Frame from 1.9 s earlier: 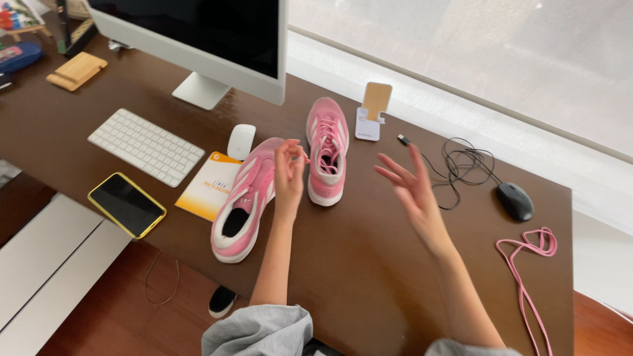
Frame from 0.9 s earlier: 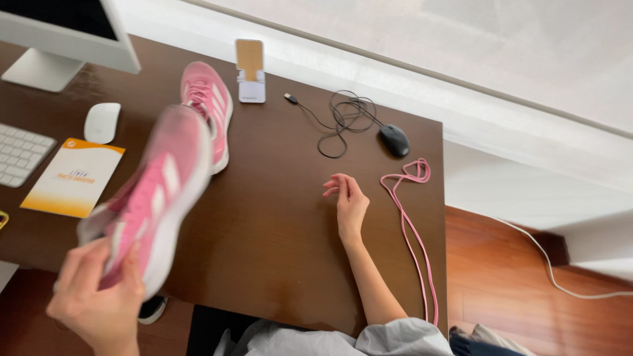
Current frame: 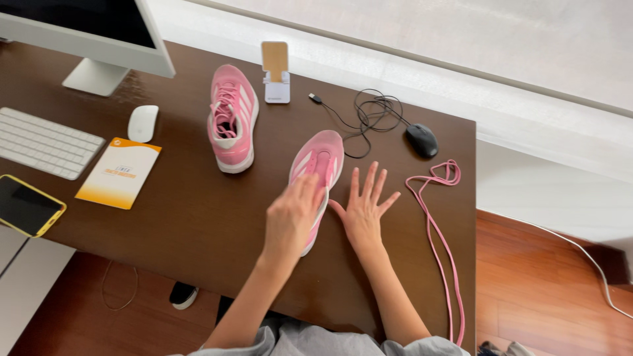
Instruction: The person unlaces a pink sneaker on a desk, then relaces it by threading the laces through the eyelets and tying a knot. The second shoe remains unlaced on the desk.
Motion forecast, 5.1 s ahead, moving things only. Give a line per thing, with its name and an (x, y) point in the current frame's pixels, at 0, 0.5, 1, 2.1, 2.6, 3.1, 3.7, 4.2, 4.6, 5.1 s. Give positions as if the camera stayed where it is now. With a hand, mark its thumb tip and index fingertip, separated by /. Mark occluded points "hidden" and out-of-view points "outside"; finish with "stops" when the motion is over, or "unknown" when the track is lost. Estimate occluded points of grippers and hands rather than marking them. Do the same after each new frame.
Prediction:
laced pink sneaker with white stripes: (232, 118) (225, 115) (226, 114) (217, 105) stops
long pink shoelace: (430, 213) (430, 213) (399, 199) (312, 135) (308, 128) (280, 112) (273, 96) (273, 122) (304, 133) (267, 104)
left hand: (323, 192)/(314, 176) (220, 154)/(217, 144) (251, 155)/(247, 140) (301, 116)/(309, 119) (219, 73)/(228, 75) (270, 94)/(282, 87) (162, 57)/(173, 56) (161, 92)/(161, 95) (315, 133)/(321, 109) (209, 70)/(212, 66)
right hand: (329, 202)/(359, 169) (381, 189)/(388, 187) (371, 191)/(372, 188) (317, 129)/(315, 117) (388, 133)/(388, 128) (280, 138)/(284, 103) (337, 123)/(328, 138) (384, 110)/(371, 123) (320, 124)/(319, 132) (315, 128)/(303, 123)

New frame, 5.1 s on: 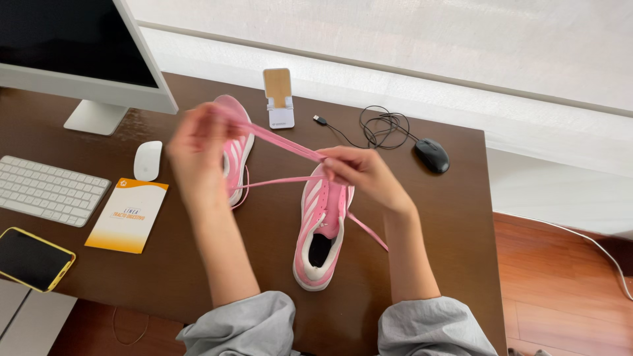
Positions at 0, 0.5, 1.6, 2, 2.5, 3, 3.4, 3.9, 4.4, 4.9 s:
long pink shoelace: (282, 146) (263, 140) (310, 156) (329, 160) (322, 152) (284, 146) (293, 183) (307, 154) (292, 174) (301, 157)
left hand: (218, 116)/(221, 110) (125, 132)/(120, 129) (212, 159)/(207, 140) (330, 161)/(333, 146) (308, 153)/(311, 144) (228, 143)/(227, 133) (297, 172)/(288, 133) (306, 155)/(315, 144) (307, 153)/(315, 142) (307, 148)/(309, 141)
right hand: (329, 161)/(316, 157) (403, 142)/(387, 156) (395, 135)/(389, 133) (344, 156)/(341, 151) (347, 155)/(343, 155) (360, 150)/(354, 151) (342, 154)/(332, 155) (343, 158)/(337, 157) (336, 155)/(328, 138) (330, 159)/(313, 144)

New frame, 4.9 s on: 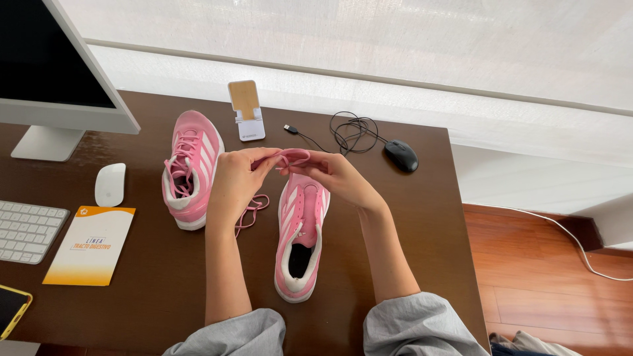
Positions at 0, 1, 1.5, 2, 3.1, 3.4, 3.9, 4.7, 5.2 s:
long pink shoelace: (272, 168) (236, 167) (259, 192) (268, 183) (242, 221) (262, 205) (270, 149) (261, 220) (253, 220)
left hand: (277, 158)/(279, 151) (215, 139)/(224, 139) (283, 179)/(286, 152) (284, 168)/(286, 158) (262, 182)/(257, 159) (282, 169)/(281, 156) (172, 175)/(173, 161) (288, 167)/(288, 156) (235, 163)/(233, 155)
right hand: (301, 168)/(283, 153) (295, 178)/(292, 169) (295, 170)/(290, 165) (309, 159)/(307, 152) (300, 166)/(300, 160) (292, 166)/(290, 157) (421, 118)/(426, 113) (299, 165)/(297, 157) (287, 171)/(283, 159)

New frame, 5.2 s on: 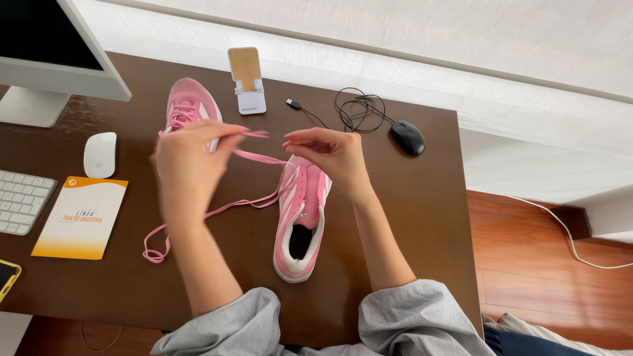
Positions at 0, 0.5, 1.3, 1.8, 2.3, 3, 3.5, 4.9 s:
pink sneaker with white stripes, initially without a lace: (302, 215) (302, 215) (299, 215) (302, 213) (301, 210) (299, 208) (301, 209) (307, 201)
long pink shoelace: (257, 198) (231, 205) (224, 207) (228, 204) (237, 199) (235, 198) (237, 199) (251, 193)
left hand: (239, 137)/(237, 128) (257, 142)/(259, 135) (320, 156)/(320, 152) (313, 150)/(319, 146) (314, 183)/(313, 175) (313, 184)/(315, 171) (316, 183)/(315, 176) (194, 217)/(194, 218)
right hand: (293, 148)/(289, 135) (309, 168)/(306, 161) (321, 163)/(319, 153) (331, 165)/(329, 163) (325, 171)/(325, 169) (322, 175)/(325, 173) (322, 177)/(324, 173) (326, 173)/(331, 177)

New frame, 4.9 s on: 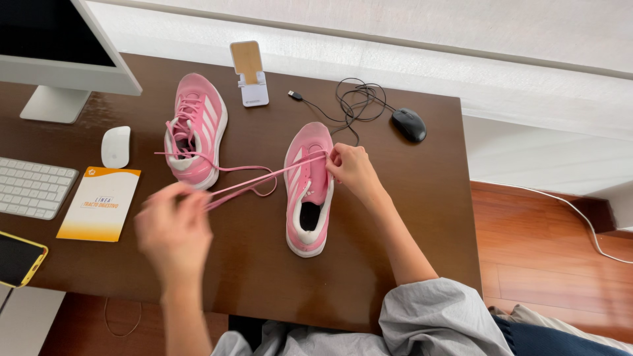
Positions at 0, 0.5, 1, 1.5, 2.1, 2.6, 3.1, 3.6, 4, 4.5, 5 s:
long pink shoelace: (255, 180) (266, 183) (267, 179) (275, 180) (334, 151) (332, 168) (335, 154) (336, 147) (331, 149) (330, 159) (307, 154)
left hand: (201, 202)/(200, 203) (150, 264)/(142, 254) (288, 182)/(288, 164) (276, 193)/(275, 188) (303, 211)/(305, 182) (343, 169)/(344, 140) (271, 151)/(271, 147) (176, 163)/(174, 152) (156, 164)/(154, 162) (263, 144)/(255, 144) (293, 152)/(289, 143)
right hand: (329, 162)/(334, 166) (325, 156)/(325, 143) (322, 157)/(324, 149) (323, 154)/(324, 148) (431, 109)/(427, 101) (345, 157)/(339, 157) (386, 133)/(382, 131) (427, 120)/(423, 117) (443, 126)/(438, 125) (370, 143)/(363, 137) (311, 153)/(314, 151)

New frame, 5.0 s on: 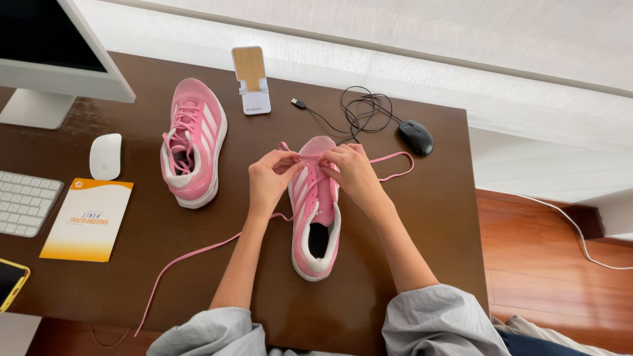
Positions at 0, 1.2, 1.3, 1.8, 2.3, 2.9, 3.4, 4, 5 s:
long pink shoelace: (316, 168) (314, 173) (315, 174) (314, 172) (316, 170) (318, 171) (325, 180) (324, 180) (337, 185)
left hand: (302, 166)/(298, 157) (310, 164)/(305, 159) (309, 163)/(306, 157) (306, 160)/(307, 149) (322, 190)/(309, 142) (323, 202)/(318, 171) (319, 205)/(311, 178) (308, 193)/(308, 194) (302, 181)/(308, 179)
right hand: (321, 168)/(324, 166) (317, 167)/(319, 159) (315, 168)/(316, 159) (310, 167)/(315, 156) (320, 163)/(321, 156) (319, 165)/(319, 157) stops

